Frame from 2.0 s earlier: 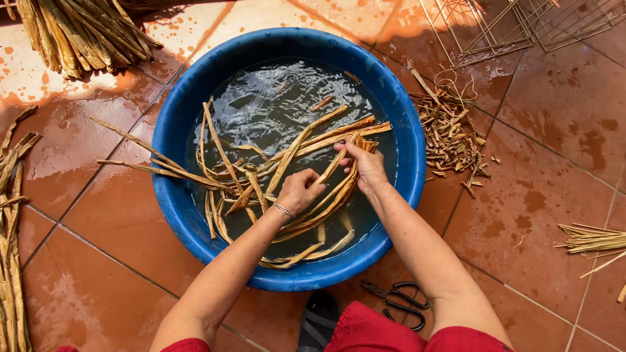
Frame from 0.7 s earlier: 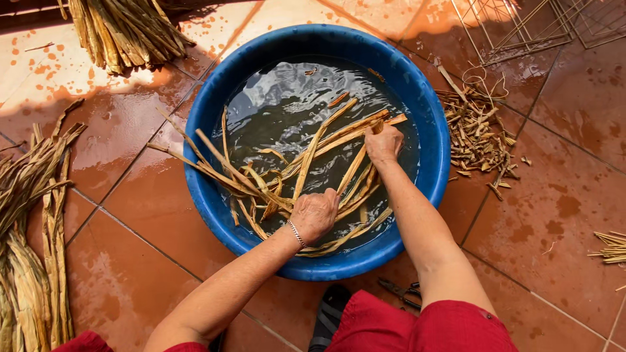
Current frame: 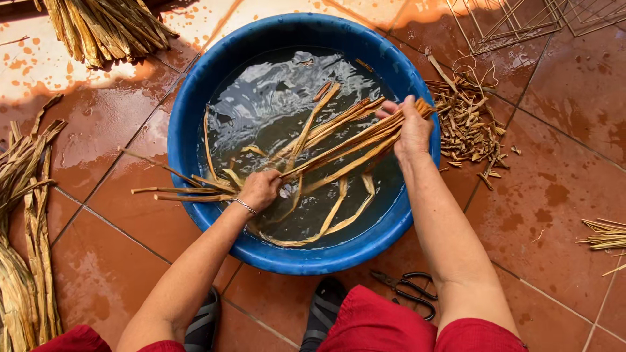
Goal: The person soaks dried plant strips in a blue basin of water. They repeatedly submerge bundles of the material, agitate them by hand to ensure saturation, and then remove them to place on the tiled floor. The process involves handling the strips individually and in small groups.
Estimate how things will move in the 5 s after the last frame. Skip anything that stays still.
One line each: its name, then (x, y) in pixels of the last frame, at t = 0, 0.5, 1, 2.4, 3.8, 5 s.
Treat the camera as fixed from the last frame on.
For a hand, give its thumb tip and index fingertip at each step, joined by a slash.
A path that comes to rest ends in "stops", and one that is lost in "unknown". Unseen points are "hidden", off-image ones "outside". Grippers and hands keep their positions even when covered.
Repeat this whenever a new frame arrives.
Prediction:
large bundle of dried plant strips: (308, 166) (300, 182) (314, 198) (322, 199) (351, 147) (358, 156)
small bunch of dried plant strips: (303, 142) (303, 142) (304, 138) (259, 104) stops
left hand: (281, 177)/(281, 179) (283, 182)/(275, 178) (317, 130)/(316, 129) (339, 182)/(336, 190) (305, 174)/(302, 124) (280, 168)/(275, 167)
right hand: (410, 96)/(400, 105) (371, 128)/(375, 124) (369, 119)/(368, 131) (372, 124)/(377, 129) (500, 85)/(496, 98) (491, 97)/(538, 74)

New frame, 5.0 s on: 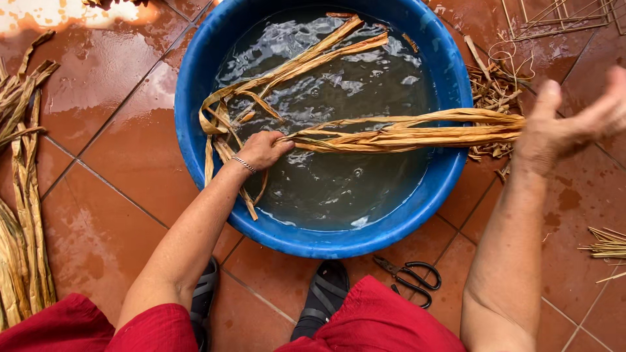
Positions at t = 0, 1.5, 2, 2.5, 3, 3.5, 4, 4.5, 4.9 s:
large bundle of dried plant strips: (377, 139) (364, 160) (346, 162) (382, 136) (388, 123) (377, 151) (397, 156) (384, 149) (384, 154)
left hand: (292, 144)/(286, 142) (301, 118)/(310, 132) (307, 125)/(315, 131) (305, 114)/(306, 119) (310, 115)/(312, 126) (314, 113)/(309, 125) (322, 136)/(323, 130) (316, 125)/(323, 147) (319, 127)/(321, 148)
right hand: (542, 91)/(605, 71) (308, 130)/(315, 140) (289, 152)/(294, 152) (350, 110)/(355, 122) (382, 102)/(384, 111) (345, 128)/(352, 105) (355, 107)/(355, 119) (317, 105)/(329, 123) (322, 106)/(329, 121)

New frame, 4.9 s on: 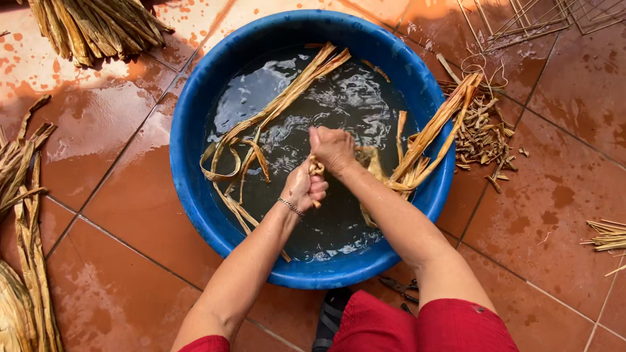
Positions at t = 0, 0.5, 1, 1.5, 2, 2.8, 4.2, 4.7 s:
large bundle of dried plant strips: (372, 168) (377, 168) (290, 159) (279, 162) (289, 200) (286, 206) (288, 219) (289, 218)
left hand: (308, 148)/(312, 167) (298, 127)/(300, 147) (171, 116)/(151, 97) (347, 173)/(333, 145) (336, 169)/(333, 169) (351, 186)/(335, 161) (362, 175)/(364, 179) (368, 188)/(353, 184)
right hand: (308, 129)/(317, 142) (316, 107)/(318, 115) (414, 99)/(409, 109) (353, 168)/(350, 175) (349, 148)/(347, 148) (358, 139)/(358, 134) (356, 134)/(354, 129) (362, 119)/(356, 139)

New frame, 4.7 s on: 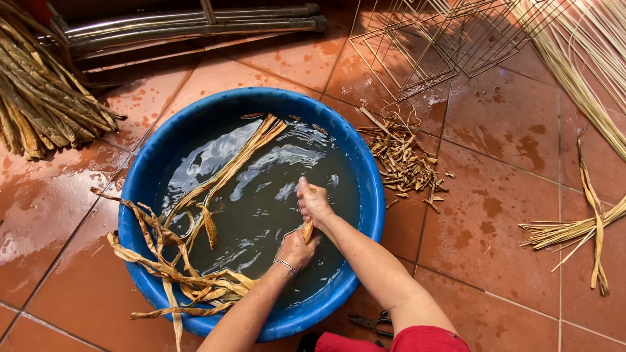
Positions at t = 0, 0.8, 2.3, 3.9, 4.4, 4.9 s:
large bundle of dried plant strips: (249, 286) (273, 295) (287, 225) (244, 163) (100, 156) (46, 252)
left hand: (320, 238)/(308, 238) (317, 244)/(317, 239) (235, 263)/(230, 257) (265, 161)/(252, 149) (86, 145)/(60, 112) (153, 204)/(126, 179)
right hand: (301, 178)/(301, 196) (286, 205)/(276, 203) (397, 130)/(383, 141) unknown

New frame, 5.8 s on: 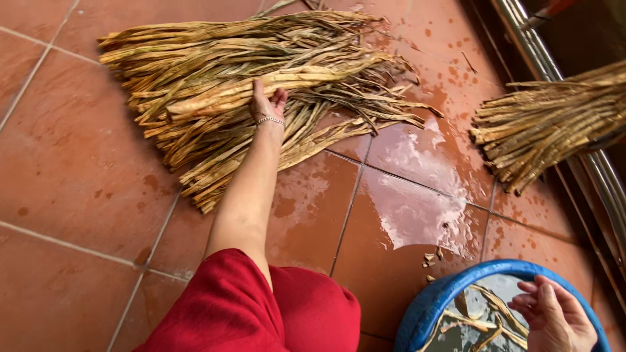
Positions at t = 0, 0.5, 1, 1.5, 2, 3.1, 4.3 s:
large bundle of dried plant strips: (264, 88) (236, 102) (266, 80) hidden hidden hidden hidden
small bunch of dried plant strips: (474, 321) (474, 321) (474, 321) (498, 292) (445, 289) (396, 327) (428, 344)
left hand: (258, 75)/(263, 78) (227, 93)/(241, 104) (313, 75)/(318, 90) (513, 303)/(505, 288) (497, 333)/(493, 320) outside outside
right hand: (547, 291)/(538, 289) (528, 291)/(518, 289) (485, 335)/(490, 330) outside outside outside outside

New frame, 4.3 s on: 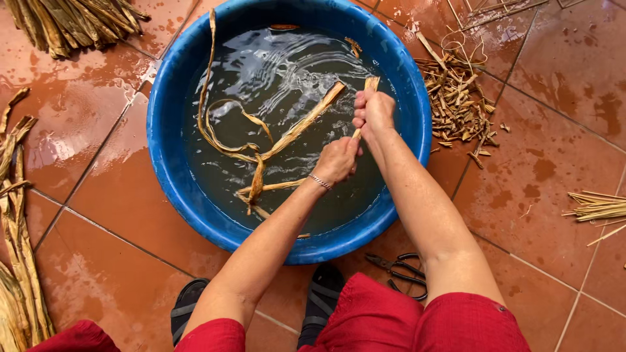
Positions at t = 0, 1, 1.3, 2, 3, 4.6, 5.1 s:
small bunch of dried plant strips: (328, 171) (338, 156) (349, 233) (331, 225) (354, 157) (353, 205) (278, 171)
single dried plant strip: (284, 142) (284, 142) (284, 142) (300, 168) (345, 163) hidden hidden
left hand: (354, 138)/(357, 153) (268, 184)/(265, 182) (282, 177)/(296, 162) (327, 134)/(331, 145) (279, 180)/(271, 184) (343, 160)/(339, 152) (330, 136)/(332, 144)
right hand: (364, 91)/(359, 96) (453, 65)/(438, 77) (340, 139)/(349, 141) (326, 119)/(322, 124) (505, 64)/(492, 67) (329, 135)/(335, 127) unknown

